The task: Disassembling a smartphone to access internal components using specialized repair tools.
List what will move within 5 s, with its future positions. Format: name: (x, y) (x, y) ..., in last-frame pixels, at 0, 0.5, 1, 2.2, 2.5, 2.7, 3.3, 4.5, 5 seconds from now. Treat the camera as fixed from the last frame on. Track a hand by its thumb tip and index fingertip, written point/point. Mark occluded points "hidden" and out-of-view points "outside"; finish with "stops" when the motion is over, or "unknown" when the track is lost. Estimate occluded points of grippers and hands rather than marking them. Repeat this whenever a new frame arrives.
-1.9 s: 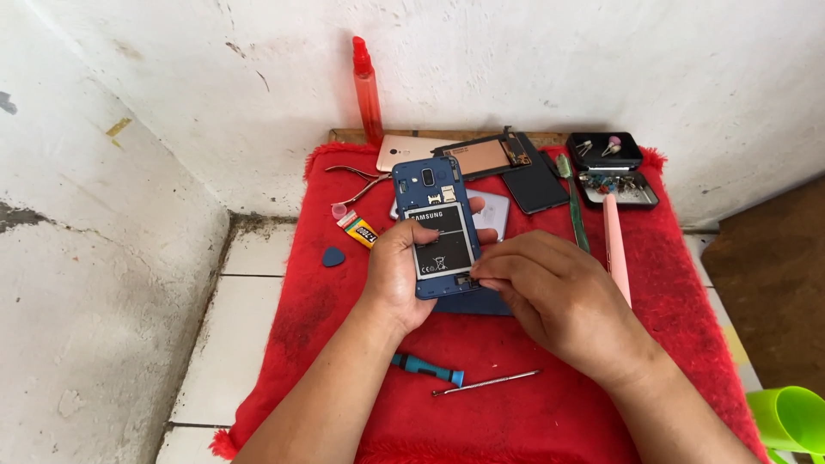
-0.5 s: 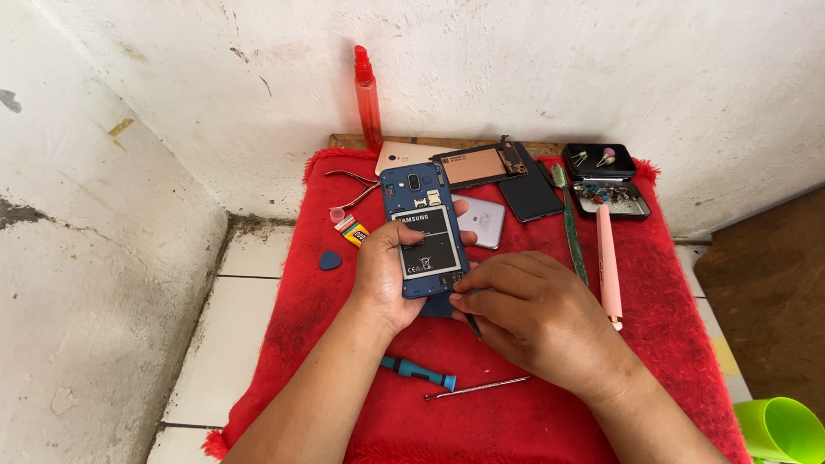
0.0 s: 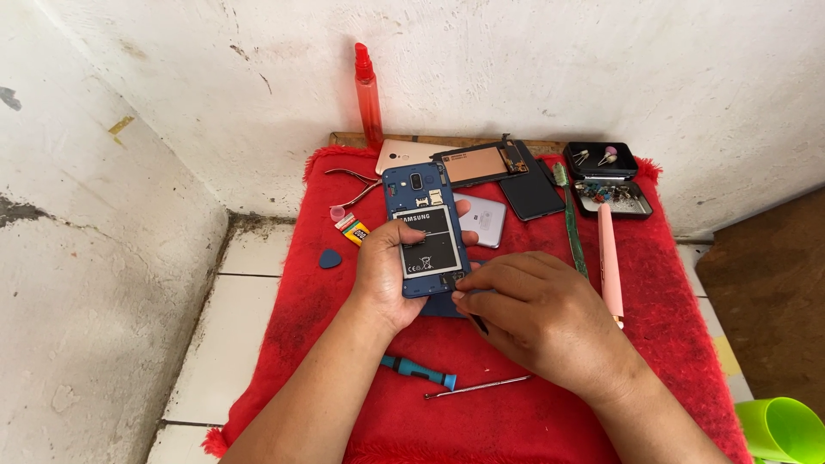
blue smartphone with back removed: (427, 229) (427, 231) (431, 233) (447, 238) (450, 235) (429, 227) (418, 220) (367, 198) (331, 190)
Samsung phone battery: (428, 242) (428, 242) (431, 242) (454, 263) (469, 264) (515, 239) (560, 259) (520, 285) (427, 276)
thin black pry tool: (478, 322) (487, 313) hidden hidden hidden hidden hidden hidden (561, 290)
left hand: (420, 233)/(451, 194) (421, 233)/(452, 197) (422, 233)/(453, 197) (468, 261)/(485, 227) (456, 246)/(482, 223) (399, 198)/(459, 193) (367, 192)/(443, 178) (308, 176)/(378, 153) (272, 178)/(339, 145)
right hand: (463, 301)/(465, 306) (464, 299)/(465, 295) (467, 305)/(462, 296) (468, 316)/(486, 249) (496, 279)/(474, 255) (522, 254)/(536, 233) (528, 257)/(558, 242) (538, 318)/(506, 291) (435, 311)/(426, 263)

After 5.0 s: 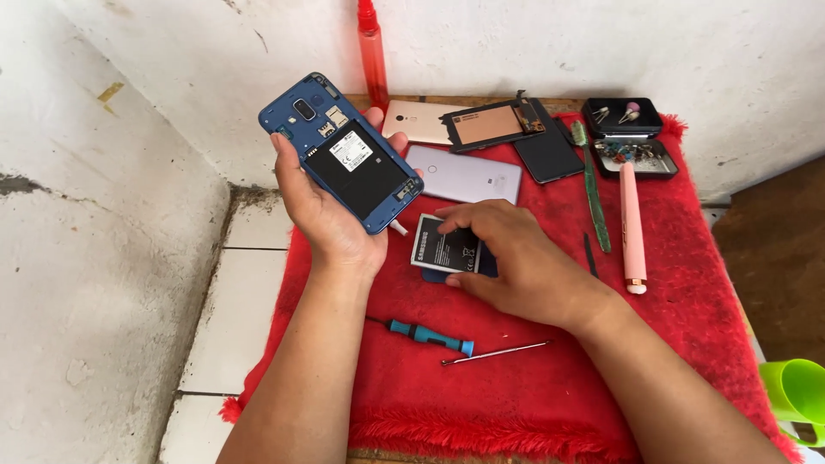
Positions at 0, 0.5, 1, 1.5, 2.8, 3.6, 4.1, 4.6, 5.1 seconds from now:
blue smartphone with back removed: (342, 153) (348, 157) (368, 160) (373, 157) (469, 216) (475, 222) (476, 223) (457, 235) (456, 243)
Samsung phone battery: (446, 245) (449, 257) (507, 256) stops
teal precision screwdriver: (423, 334) (423, 334) (423, 334) (423, 334) (563, 212) (584, 216) stops
left hand: (278, 139)/(348, 103) (284, 142)/(353, 109) (306, 143)/(376, 111) (296, 149)/(392, 113) (434, 170)/(512, 170) (446, 182)/(501, 154) (449, 183)/(500, 155) (452, 175)/(500, 159) (457, 175)/(502, 166)
right hand: (453, 282)/(443, 232) (457, 293)/(448, 252) (497, 302)/(487, 215) (438, 349)/(455, 325) (554, 224)/(559, 195) (560, 226)/(565, 200) (566, 226)/(569, 201) (587, 211)/(574, 234) (536, 226)/(555, 212)

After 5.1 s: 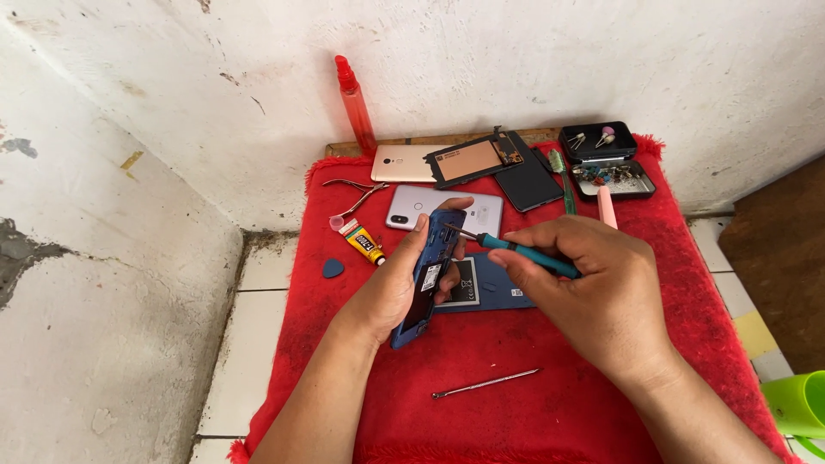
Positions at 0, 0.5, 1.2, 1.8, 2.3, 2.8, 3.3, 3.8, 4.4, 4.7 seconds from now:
teal precision screwdriver: (518, 250) (516, 246) (540, 254) (539, 255) (540, 254) (542, 256) (538, 254) (534, 255) (532, 255) (543, 257)
left hand: (422, 215)/(468, 202) (429, 219)/(479, 204) (432, 223)/(480, 210) (431, 222)/(479, 207) (433, 222)/(481, 210) stops
right hand: (494, 259)/(510, 244) (521, 224)/(528, 273) (511, 244)/(516, 245) (507, 250)/(519, 254) (503, 249)/(520, 251) (504, 252)/(520, 243) (504, 254)/(520, 244) (503, 258)/(520, 246) (497, 265)/(518, 247) (506, 250)/(512, 247)

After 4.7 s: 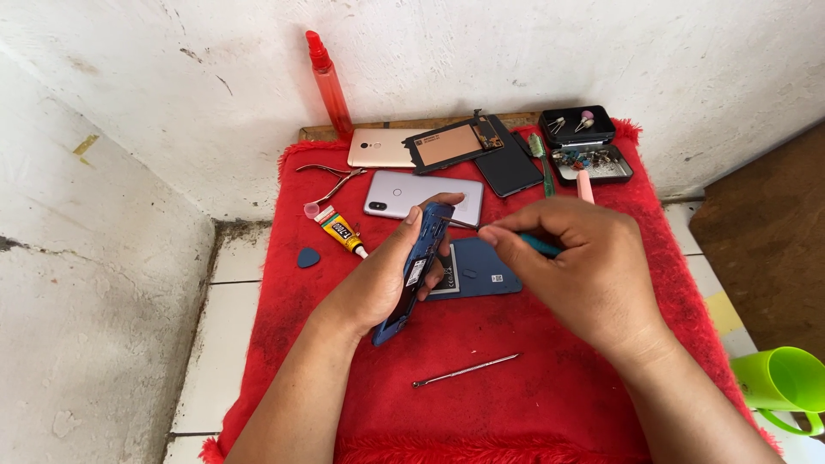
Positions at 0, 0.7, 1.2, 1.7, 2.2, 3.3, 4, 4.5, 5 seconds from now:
blue smartphone with back removed: (414, 272) (415, 273) (419, 277) (418, 278) (419, 278) (404, 267) (380, 242) stops
teal precision screwdriver: (526, 241) (534, 244) (496, 239) (527, 245) (535, 246) (552, 242) (517, 287) (502, 295) (504, 243)
left hand: (414, 207)/(465, 197) (415, 208)/(464, 199) (419, 214)/(469, 204) (417, 217)/(465, 206) (420, 216)/(467, 208) (387, 201)/(439, 194) (335, 178)/(392, 164) (322, 175)/(389, 164) (330, 176)/(398, 166)
right hand: (488, 234)/(494, 231) (493, 230)/(491, 215) (506, 226)/(518, 269) (496, 242)/(495, 232) (499, 240)/(503, 241) (506, 238)/(510, 226) (529, 300)/(544, 315) (508, 308)/(530, 313) (502, 254)/(495, 257)

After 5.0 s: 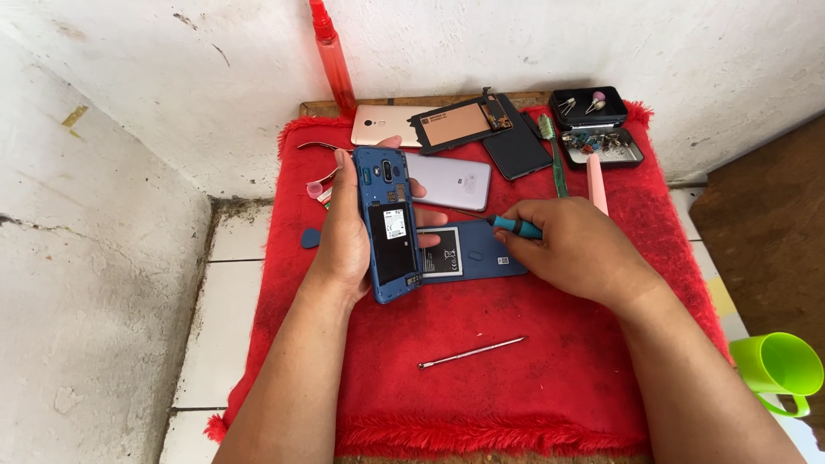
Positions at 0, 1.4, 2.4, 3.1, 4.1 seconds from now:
blue smartphone with back removed: (388, 223) (420, 240) (425, 241) (423, 245) (411, 250)
teal precision screwdriver: (512, 226) (537, 213) (527, 219) (534, 216) (523, 216)
left hand: (334, 152)/(405, 143) (372, 178)/(446, 149) (388, 180)/(454, 157) (403, 188)/(458, 166) (394, 182)/(451, 177)
right hand: (510, 237)/(501, 239) (521, 212)/(539, 196) (511, 219)/(528, 204) (505, 229)/(535, 175) (502, 220)/(521, 207)

